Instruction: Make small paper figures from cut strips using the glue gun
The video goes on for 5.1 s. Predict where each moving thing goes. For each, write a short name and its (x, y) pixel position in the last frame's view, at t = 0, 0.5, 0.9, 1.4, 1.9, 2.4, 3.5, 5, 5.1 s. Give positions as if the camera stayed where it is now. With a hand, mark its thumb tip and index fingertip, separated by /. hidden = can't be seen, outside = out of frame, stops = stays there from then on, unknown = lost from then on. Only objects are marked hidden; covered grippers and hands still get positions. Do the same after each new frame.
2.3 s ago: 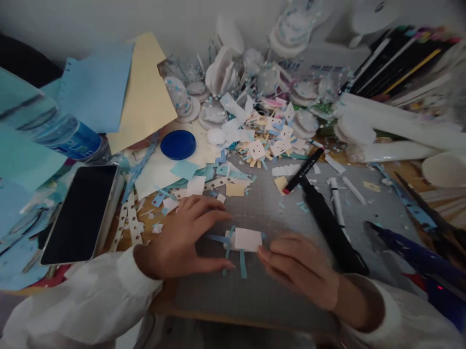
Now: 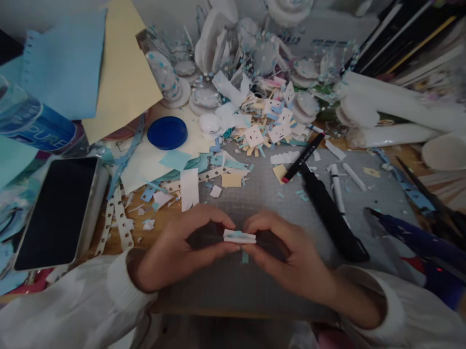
white paper figure with blue limbs: (240, 237) (253, 249) (257, 246) (274, 247) (268, 249) (259, 247) hidden (281, 256) (281, 256)
left hand: (236, 244)/(234, 231) (256, 253)/(246, 247) (255, 254)/(248, 245) (249, 255)/(248, 251) (240, 254)/(240, 259) (235, 251)/(237, 256) (234, 253)/(236, 262) (237, 228)/(222, 274) (263, 259)/(242, 310)
right hand: (248, 244)/(245, 241) (264, 255)/(274, 258) (270, 253)/(277, 251) (268, 265)/(275, 250) (253, 263)/(256, 248) (246, 258)/(246, 251) (249, 257)/(250, 263) (330, 247)/(318, 265) (318, 276)/(311, 273)

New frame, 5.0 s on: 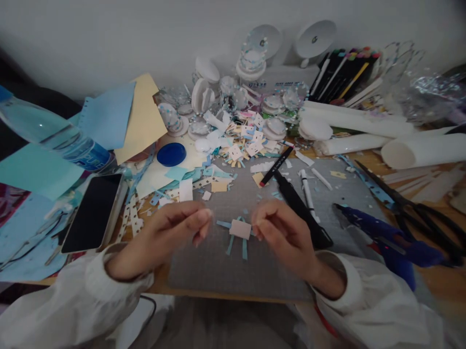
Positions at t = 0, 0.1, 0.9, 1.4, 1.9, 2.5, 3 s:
white paper figure with blue limbs: (240, 229) (240, 229) (240, 229) (241, 229) (231, 234) (160, 255) (205, 246)
left hand: (204, 204)/(196, 235) (217, 220)/(205, 253) (235, 236)/(225, 253) (235, 226)/(234, 221) (230, 235)/(227, 226) (160, 256)/(151, 243) (198, 244)/(205, 234)
right hand: (263, 215)/(261, 231) (253, 232)/(253, 234) (244, 241)/(246, 248) (279, 193)/(277, 201) (277, 184)/(274, 194) (229, 187)/(213, 171) (244, 180)/(245, 186)

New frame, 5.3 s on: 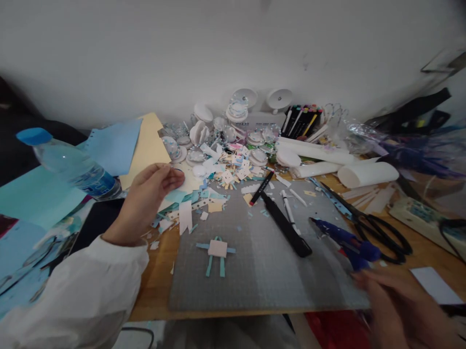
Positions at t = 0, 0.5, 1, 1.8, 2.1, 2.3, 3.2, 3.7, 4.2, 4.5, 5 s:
white marker pen: (289, 211) (289, 211) (289, 211) (289, 211) (285, 204) (287, 201) (233, 241) (254, 300) (305, 241) (257, 243) (242, 243)
white pen cap: (283, 194) (283, 194) (283, 194) (283, 194) (281, 191) (284, 191) (190, 232) (193, 287) hidden hidden hidden
blue glue gun: (348, 241) (355, 237) (357, 234) (356, 231) stops
left hand: (174, 168)/(175, 175) (177, 184)/(178, 188) (173, 198)/(174, 200) (159, 218)/(170, 220) (164, 218)/(170, 219) (173, 213)/(178, 213) (204, 239)/(199, 239) (221, 307)/(208, 299) (170, 295)/(183, 290) (224, 300)/(222, 300) (218, 291)/(211, 297)

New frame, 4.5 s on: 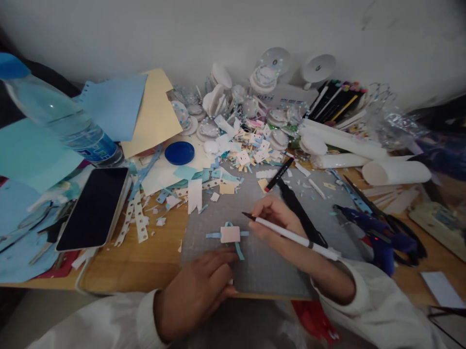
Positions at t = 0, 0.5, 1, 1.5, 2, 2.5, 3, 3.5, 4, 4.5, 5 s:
white marker pen: (293, 236) (257, 217) (243, 211) (247, 209) (248, 224) (241, 221) (245, 216) (250, 220) (248, 223) (247, 226) (248, 230)
left hand: (238, 287)/(232, 284) (231, 277)/(220, 279) (229, 271)/(219, 278) (225, 286)/(218, 287) (224, 261)/(218, 270) (224, 260)/(220, 270) (223, 257)/(218, 270) (221, 259)/(217, 272) stops
right hand: (249, 223)/(254, 218) (243, 225)/(254, 230) (233, 231)/(240, 230) (242, 222)/(249, 223) (233, 234)/(241, 237) (232, 234)/(237, 237) (238, 232)/(244, 234) (240, 233)/(247, 236) unknown

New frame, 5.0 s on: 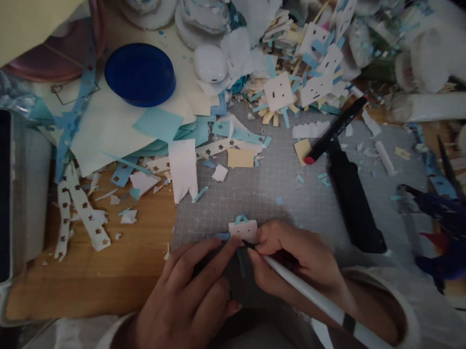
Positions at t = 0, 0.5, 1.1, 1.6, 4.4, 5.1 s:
white marker pen: (309, 293) (315, 295) (395, 293) outside (427, 237) (427, 237)
white pen cap: hidden hidden (198, 284) (226, 268) (358, 183) (358, 183)
left hand: (228, 290)/(222, 295) (229, 289)/(223, 296) (228, 305)/(223, 292) (280, 344)/(266, 310) unknown
right hand: (254, 257)/(268, 267) (259, 255)/(274, 270) (315, 262)/(315, 259) (319, 342)/(331, 342) unknown

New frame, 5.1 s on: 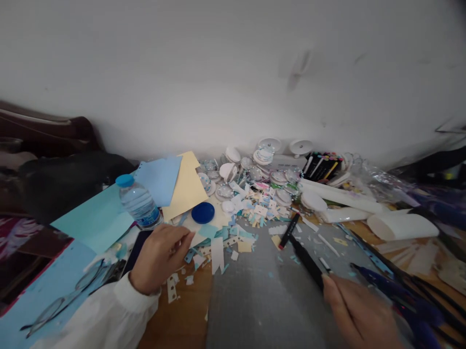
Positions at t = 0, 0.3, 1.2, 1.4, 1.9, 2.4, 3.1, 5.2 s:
yellow paper rectangle: (245, 246) (245, 246) (247, 245) (249, 244) (249, 254) (239, 280) (251, 285) (246, 294)
small yellow paper rectangle: (276, 241) (276, 241) (267, 253) (269, 253) (270, 255) (272, 255) (268, 255) (274, 259)
left hand: (191, 235)/(189, 246) (200, 232)/(205, 224) (244, 252)/(245, 247) (245, 247)/(246, 245) (247, 254)/(245, 259) (235, 275)/(242, 276) (243, 287)/(256, 280) (200, 287)/(202, 282)
right hand: (322, 289)/(318, 289) (283, 264)/(277, 262) (274, 261)/(268, 257) (272, 261)/(269, 261) (274, 260)/(269, 249) (275, 259)/(274, 255) (271, 255)/(267, 255) (323, 209)/(320, 203)

